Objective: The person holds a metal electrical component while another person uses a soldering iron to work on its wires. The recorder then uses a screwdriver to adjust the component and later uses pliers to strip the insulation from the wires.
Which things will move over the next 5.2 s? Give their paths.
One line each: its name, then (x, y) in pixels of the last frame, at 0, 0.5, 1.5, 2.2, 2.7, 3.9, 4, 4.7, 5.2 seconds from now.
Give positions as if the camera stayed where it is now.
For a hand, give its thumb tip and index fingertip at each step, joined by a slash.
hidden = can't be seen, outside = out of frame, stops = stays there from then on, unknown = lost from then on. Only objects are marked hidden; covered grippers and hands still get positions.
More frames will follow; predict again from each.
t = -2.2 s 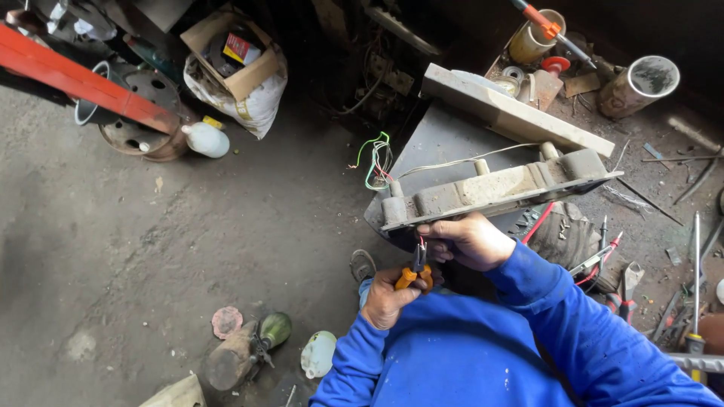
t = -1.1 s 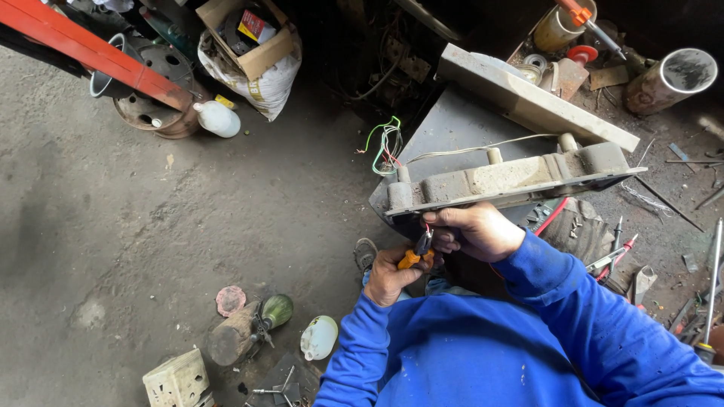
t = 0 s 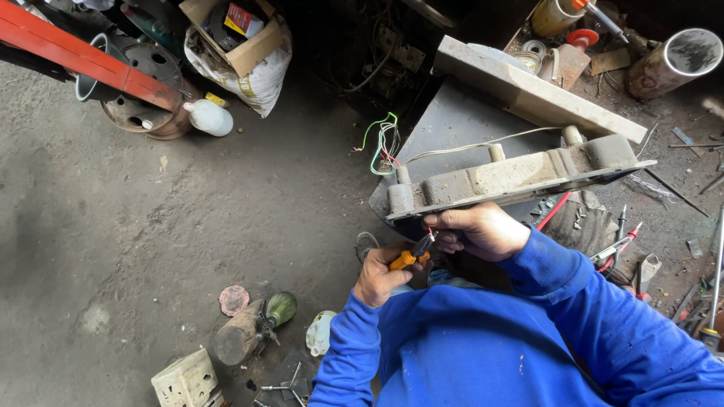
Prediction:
gray metal lamp housing with wires: (512, 175) (512, 176) (508, 175) (508, 174) (510, 172) (577, 229) stops
orange-handled needle-nose pliers: (413, 256) (410, 257) (405, 259) (400, 259) (387, 281) (535, 368) (562, 338) (600, 245) (586, 248)
left hand: (416, 274)/(419, 269) (412, 277)/(415, 271) (423, 274)/(419, 261) (414, 269)/(402, 269) (397, 284)/(393, 289) (486, 398)/(486, 319) (466, 389)/(471, 329) (323, 281)/(318, 287) (264, 206)/(255, 215)
right hand: (426, 222)/(435, 227) (425, 222)/(434, 225) (422, 220)/(431, 223) (420, 219)/(431, 224) (418, 215)/(429, 223) (468, 358)/(527, 327) (499, 327)/(561, 311) (559, 249)/(596, 258) (635, 341)/(635, 347)

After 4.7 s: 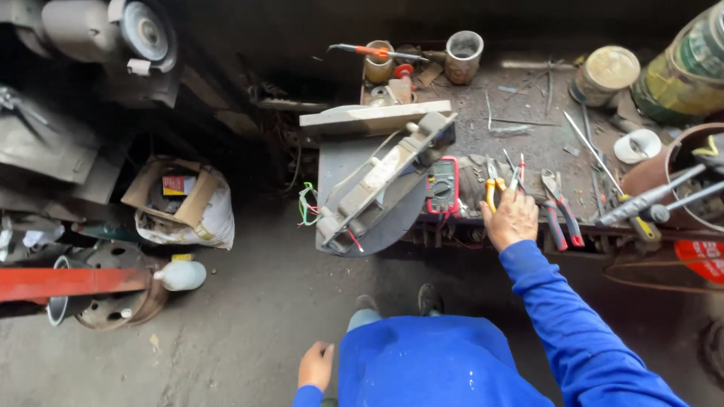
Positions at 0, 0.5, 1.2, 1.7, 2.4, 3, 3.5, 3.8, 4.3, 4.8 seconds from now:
gray metal lamp housing with wires: (385, 179) (385, 179) (385, 179) (341, 160) (333, 151) (333, 157) (352, 166) (343, 161) (348, 160) (352, 162)
left hand: (332, 347)/(331, 357) (254, 316)/(250, 328) (280, 220)/(285, 211) (318, 217)/(319, 212) (308, 217)/(305, 213) (311, 227)/(313, 227) (296, 238)/(295, 236) (306, 235)/(313, 224) (310, 233)/(317, 233) (310, 236)/(319, 237)
right hand: (481, 206)/(508, 197) (572, 238)/(577, 242) (416, 316)/(422, 314) (317, 244)/(342, 243) (315, 243)/(333, 248) (305, 247)/(317, 254) (312, 253)/(325, 260) (313, 254)/(325, 260) (315, 252)/(327, 262) (318, 255)/(330, 264)

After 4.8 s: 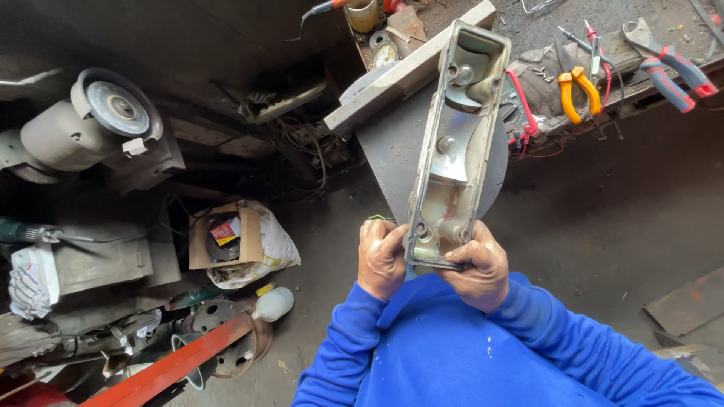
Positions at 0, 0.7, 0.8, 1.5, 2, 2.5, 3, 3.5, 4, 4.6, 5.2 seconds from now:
gray metal lamp housing with wires: (457, 146) (461, 151) (461, 148) (474, 146) (469, 139) (470, 139) (474, 138) (462, 139) stops
left hand: (401, 235)/(413, 233) (402, 231)/(407, 229) (400, 229)/(406, 228) (412, 233)/(414, 223) (407, 224)/(414, 216) (406, 231)/(417, 215) (406, 226)/(418, 215) (400, 222)/(411, 212) (401, 230)/(413, 212) (454, 241)/(464, 232) (442, 240)/(459, 230)
right hand: (429, 256)/(448, 260) (447, 267)/(452, 251) (446, 266)/(451, 249) (473, 265)/(471, 255) (461, 258)/(462, 245) (444, 259)/(452, 243) (432, 231)/(440, 227) (468, 223)/(474, 220) (468, 241)/(476, 214) (467, 234)/(466, 237) (559, 121)/(580, 107)

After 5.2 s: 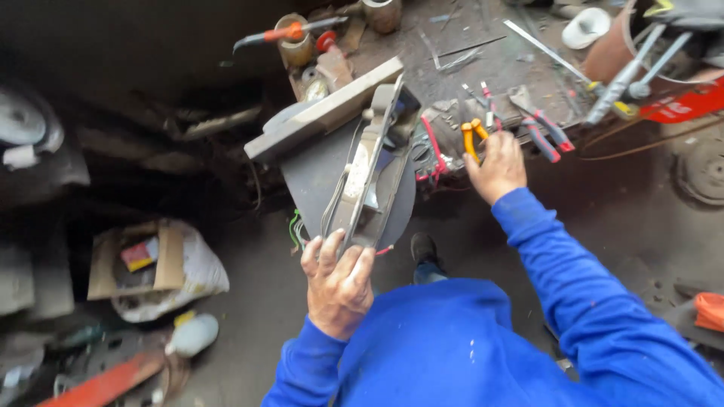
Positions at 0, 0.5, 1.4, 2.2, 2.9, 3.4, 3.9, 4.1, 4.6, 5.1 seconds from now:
orange-handled needle-nose pliers: (473, 131) (474, 126) (444, 271) (412, 262) (406, 267) (402, 267) (403, 265) (409, 281) (408, 290) (404, 277)
left hand: (357, 261)/(373, 252) (367, 250)/(371, 248) (363, 258)/(366, 259) (362, 264)/(369, 262) (372, 262)/(374, 261) stops
right hand: (467, 157)/(484, 147) (470, 145)/(486, 142) (434, 280)/(438, 273) (401, 269)/(412, 266) (399, 268)/(408, 249) (397, 269)/(404, 259) (395, 270)/(404, 247) (399, 290)/(410, 250) (399, 303)/(410, 258) (396, 284)/(413, 247)

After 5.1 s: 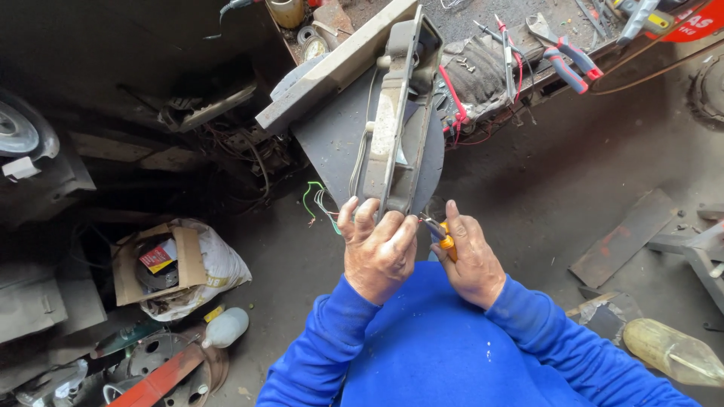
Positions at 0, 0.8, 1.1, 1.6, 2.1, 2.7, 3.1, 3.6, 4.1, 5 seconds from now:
orange-handled needle-nose pliers: (443, 237) (438, 235) (438, 235) (436, 240) (437, 238) (448, 262) (448, 257) (447, 254) (443, 258) (444, 252)
right hand: (433, 247)/(449, 205) (426, 244)/(446, 203) (426, 244)/(444, 203) (424, 242)/(430, 232) (425, 245)/(429, 222) (437, 280)/(441, 235) (438, 272)/(442, 229) (433, 268)/(438, 257) (433, 275)/(440, 234) (431, 265)/(433, 244)

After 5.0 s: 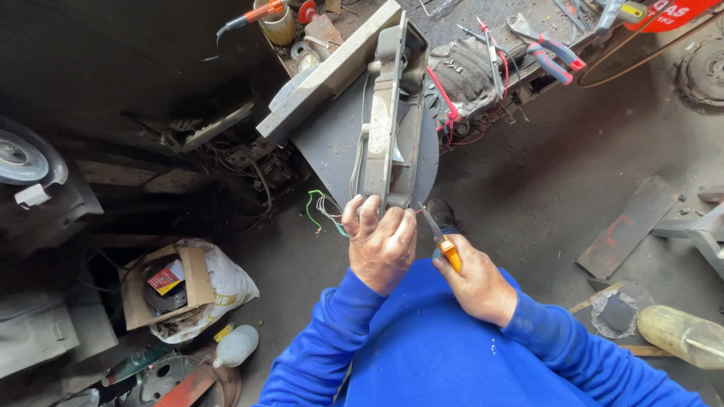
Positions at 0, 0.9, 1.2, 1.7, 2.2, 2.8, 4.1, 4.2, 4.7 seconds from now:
orange-handled needle-nose pliers: (446, 245) (450, 242) (446, 239) (441, 237) (441, 240) (502, 208) (529, 67) stops
left hand: (406, 217)/(410, 216) (408, 219)/(407, 217) (407, 220)/(407, 218) (406, 221)/(406, 218) (407, 222)/(405, 220) (412, 217)/(409, 216) (350, 229)/(348, 215) (352, 227)/(348, 215) (350, 221)/(346, 218)
right hand: (434, 259)/(435, 239) (441, 256)/(449, 210) (437, 247)/(448, 204) (432, 246)/(444, 201) (427, 247)/(435, 229) (481, 221)/(491, 201) (415, 236)/(409, 224) (407, 232)/(409, 224) (399, 230)/(397, 200)

